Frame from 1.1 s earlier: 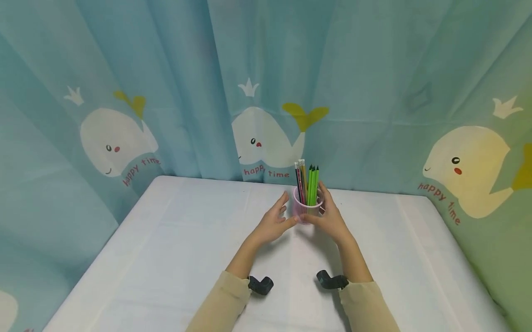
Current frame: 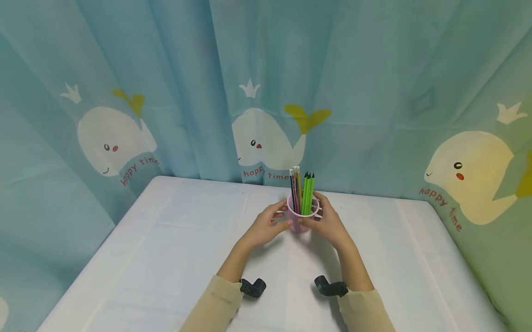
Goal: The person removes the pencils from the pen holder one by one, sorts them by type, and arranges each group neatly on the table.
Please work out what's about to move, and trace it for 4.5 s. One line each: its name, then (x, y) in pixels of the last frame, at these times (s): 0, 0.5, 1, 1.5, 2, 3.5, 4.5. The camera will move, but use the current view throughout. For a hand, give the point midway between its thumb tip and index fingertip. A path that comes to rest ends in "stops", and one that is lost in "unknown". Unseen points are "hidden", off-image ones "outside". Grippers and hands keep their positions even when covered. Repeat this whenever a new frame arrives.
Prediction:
pink pen holder: (302, 214) (299, 216) (292, 220) (286, 224) (283, 228) (277, 231) (277, 231)
green pencil: hidden hidden hidden hidden hidden (298, 205) (310, 217)
left hand: (289, 210) (285, 213) (279, 216) (273, 217) (270, 219) (270, 225) (270, 225)
right hand: (305, 206) (303, 209) (298, 213) (292, 216) (289, 219) (299, 203) (311, 207)

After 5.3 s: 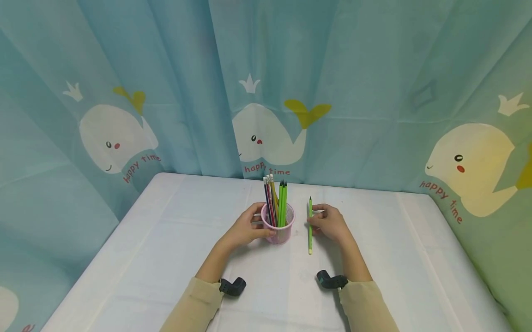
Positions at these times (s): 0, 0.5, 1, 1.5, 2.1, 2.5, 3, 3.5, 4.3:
green pencil: hidden hidden hidden hidden (288, 208) (292, 207) (303, 200) (325, 195) (324, 211)
right hand: (310, 215) (309, 219) (307, 210) (286, 198) (287, 204) (290, 203) (308, 195) (326, 190) (323, 202)

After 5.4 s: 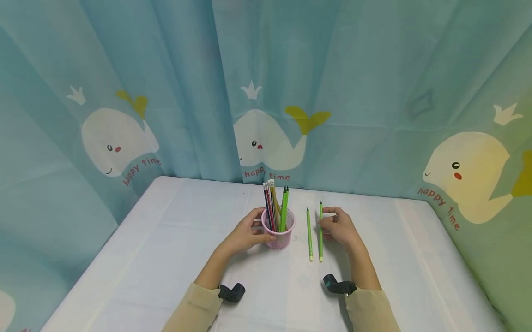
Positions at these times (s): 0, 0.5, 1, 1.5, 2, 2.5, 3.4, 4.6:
green pencil: hidden hidden hidden hidden hidden hidden (287, 210) (298, 210)
right hand: (321, 218) (319, 220) (318, 221) (317, 218) (298, 210) (285, 210) (287, 211) (301, 207)

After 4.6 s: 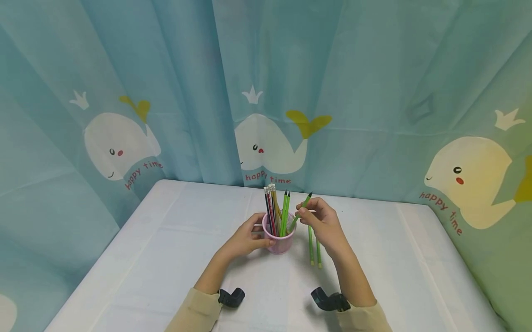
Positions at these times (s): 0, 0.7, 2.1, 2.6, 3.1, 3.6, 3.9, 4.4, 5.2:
green pencil: (299, 214) (316, 206) (336, 214) (334, 221) (333, 228) (331, 234) (329, 237) (327, 240) (321, 242)
right hand: (302, 211) (320, 204) (336, 204) (335, 209) (331, 215) (330, 221) (328, 224) (326, 227) (326, 228)

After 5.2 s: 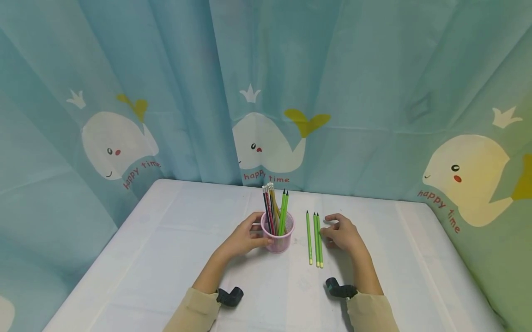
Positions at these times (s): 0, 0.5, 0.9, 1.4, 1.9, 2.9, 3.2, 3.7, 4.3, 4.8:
green pencil: hidden hidden (284, 213) (284, 213) (284, 212) (295, 209) (298, 206) (308, 201) (319, 207) (321, 212)
right hand: (324, 226) (317, 218) (311, 214) (290, 217) (284, 218) (297, 208) (301, 206) (313, 199) (322, 199) (324, 200)

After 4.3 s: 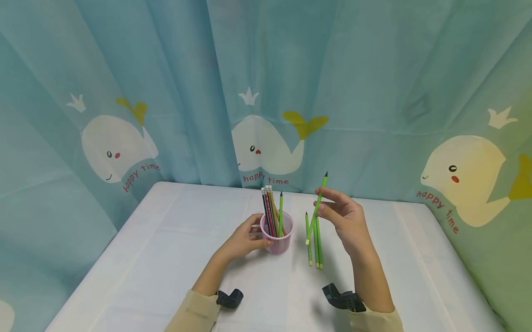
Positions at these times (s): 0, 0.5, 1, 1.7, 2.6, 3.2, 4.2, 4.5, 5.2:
green pencil: (318, 207) (320, 213) (324, 215) (328, 221) (326, 235) (325, 241) (322, 242) hidden hidden
right hand: (320, 200) (323, 201) (327, 200) (330, 207) (327, 222) (325, 228) (300, 213) (289, 210) (286, 210)

